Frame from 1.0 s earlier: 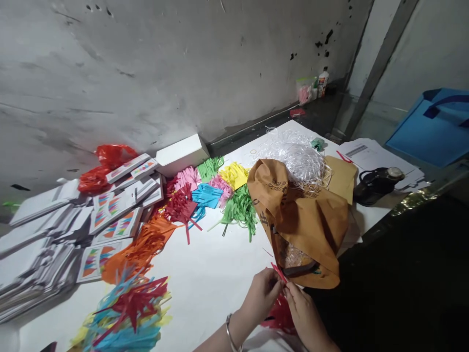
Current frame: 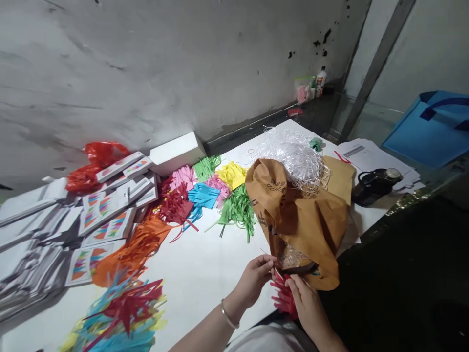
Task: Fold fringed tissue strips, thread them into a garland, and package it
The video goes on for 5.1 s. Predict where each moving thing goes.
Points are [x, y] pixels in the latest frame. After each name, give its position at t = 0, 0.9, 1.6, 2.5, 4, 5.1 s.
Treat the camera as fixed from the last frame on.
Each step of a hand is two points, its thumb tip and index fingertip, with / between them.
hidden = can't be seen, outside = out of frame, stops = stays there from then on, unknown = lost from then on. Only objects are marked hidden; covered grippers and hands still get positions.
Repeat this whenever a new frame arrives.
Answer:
red tissue tassel: [284, 295] [228, 321] [225, 330] [225, 322] [222, 325] [217, 322]
left hand: [276, 261]/[277, 262] [187, 329]/[194, 338] [178, 338]/[183, 347] [175, 330]/[187, 337] [167, 338]/[181, 338] outside
right hand: [290, 280]/[283, 285] [194, 340]/outside [186, 343]/outside [185, 342]/[178, 339] [181, 335]/[186, 338] outside

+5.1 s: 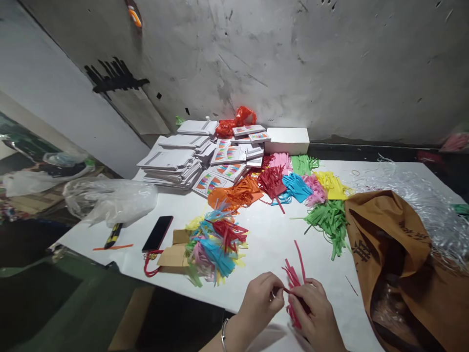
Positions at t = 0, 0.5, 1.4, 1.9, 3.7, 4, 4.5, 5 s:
red tissue tassel: [294, 298] [257, 289] [207, 251] stops
orange fringed tissue sheet: [219, 198] [219, 198] [219, 198] [219, 198] [217, 195] [227, 211] [264, 274] [271, 287]
orange fringed tissue sheet: hidden hidden [242, 190] [243, 191] hidden hidden [296, 241] [296, 241]
left hand: [279, 292]/[285, 294] [247, 283]/[249, 290] [251, 196]/[255, 197] [241, 200]/[246, 196] [212, 192]/[207, 184] [220, 207]/[221, 194] [256, 276]/[249, 260] [263, 293]/[274, 283]
right hand: [293, 297]/[289, 298] [255, 287]/[253, 294] [241, 198]/[243, 195] [249, 203]/[247, 199] unknown

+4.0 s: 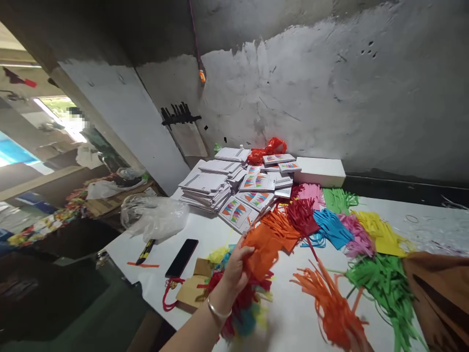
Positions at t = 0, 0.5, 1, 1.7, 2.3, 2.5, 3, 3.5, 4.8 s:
orange fringed tissue sheet: [259, 250] [299, 351] outside outside [311, 351] outside outside outside outside
left hand: [255, 248]/[255, 230] outside/[279, 322] outside outside [247, 317]/[259, 293] outside/[300, 349] outside outside outside

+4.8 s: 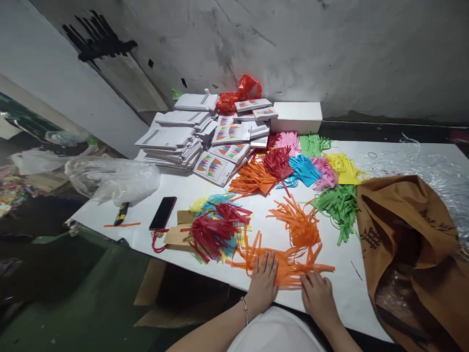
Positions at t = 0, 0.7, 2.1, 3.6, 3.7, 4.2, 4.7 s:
orange fringed tissue sheet: [283, 268] [276, 263] [266, 263] [263, 259] [266, 259] stops
left hand: [278, 281]/[279, 259] [266, 274]/[272, 270] [254, 273]/[260, 272] [249, 254]/[252, 249] [257, 262]/[260, 255] [263, 265]/[264, 267] [260, 256]/[259, 259]
right hand: [303, 283]/[297, 275] [284, 282]/[278, 280] [280, 268]/[274, 266] [277, 267]/[271, 269] [276, 266]/[272, 269] [280, 263]/[278, 266] [280, 258]/[276, 257]

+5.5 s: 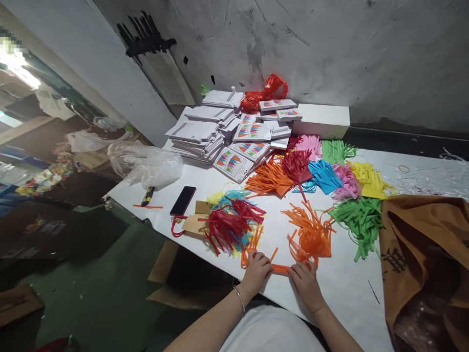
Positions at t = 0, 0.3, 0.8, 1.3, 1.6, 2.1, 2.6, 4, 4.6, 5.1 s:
orange fringed tissue sheet: [281, 269] [282, 269] [280, 268] [277, 266] [278, 268] [283, 269] [282, 269] [360, 323] outside outside
left hand: [274, 269]/[274, 272] [272, 268]/[272, 270] [273, 263]/[275, 265] [275, 267]/[276, 269] [275, 268]/[275, 270] [273, 264]/[274, 268] [277, 272]/[278, 274] [405, 324]/[384, 319] [427, 343]/[412, 345] [407, 305]/[410, 309]
right hand: [292, 271]/[286, 272] [295, 273]/[291, 275] [289, 273]/[285, 273] [280, 268]/[278, 271] [285, 269]/[281, 273] [296, 270]/[292, 273] [292, 271]/[288, 274] [396, 327]/[382, 309] outside outside

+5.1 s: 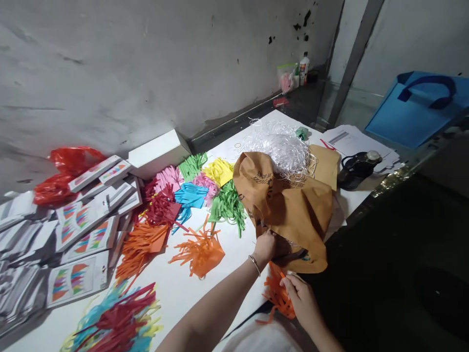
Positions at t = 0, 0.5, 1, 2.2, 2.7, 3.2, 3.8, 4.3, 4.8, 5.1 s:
orange fringed tissue sheet: [279, 291] [266, 293] [227, 330] [213, 333] [203, 346] [102, 346] [106, 338] stops
orange fringed tissue sheet: [204, 252] [204, 252] [204, 252] [204, 252] [204, 252] [204, 259] [190, 276] [192, 308] [201, 311] [201, 312]
left hand: [275, 240]/[278, 240] [246, 274]/[248, 273] [192, 321]/[201, 314] [173, 342]/[182, 341] outside outside [192, 299]/[200, 289] [170, 347]/[175, 323] [188, 308]/[185, 294] [212, 334]/[204, 307]
right hand: [286, 277]/[282, 289] [257, 283]/[254, 295] [198, 325]/[202, 344] [178, 342]/[180, 350] [170, 351]/outside [215, 262]/[218, 260] [202, 299]/[194, 299] [212, 303]/[204, 310] [222, 305]/[210, 301] [221, 310]/[207, 286]

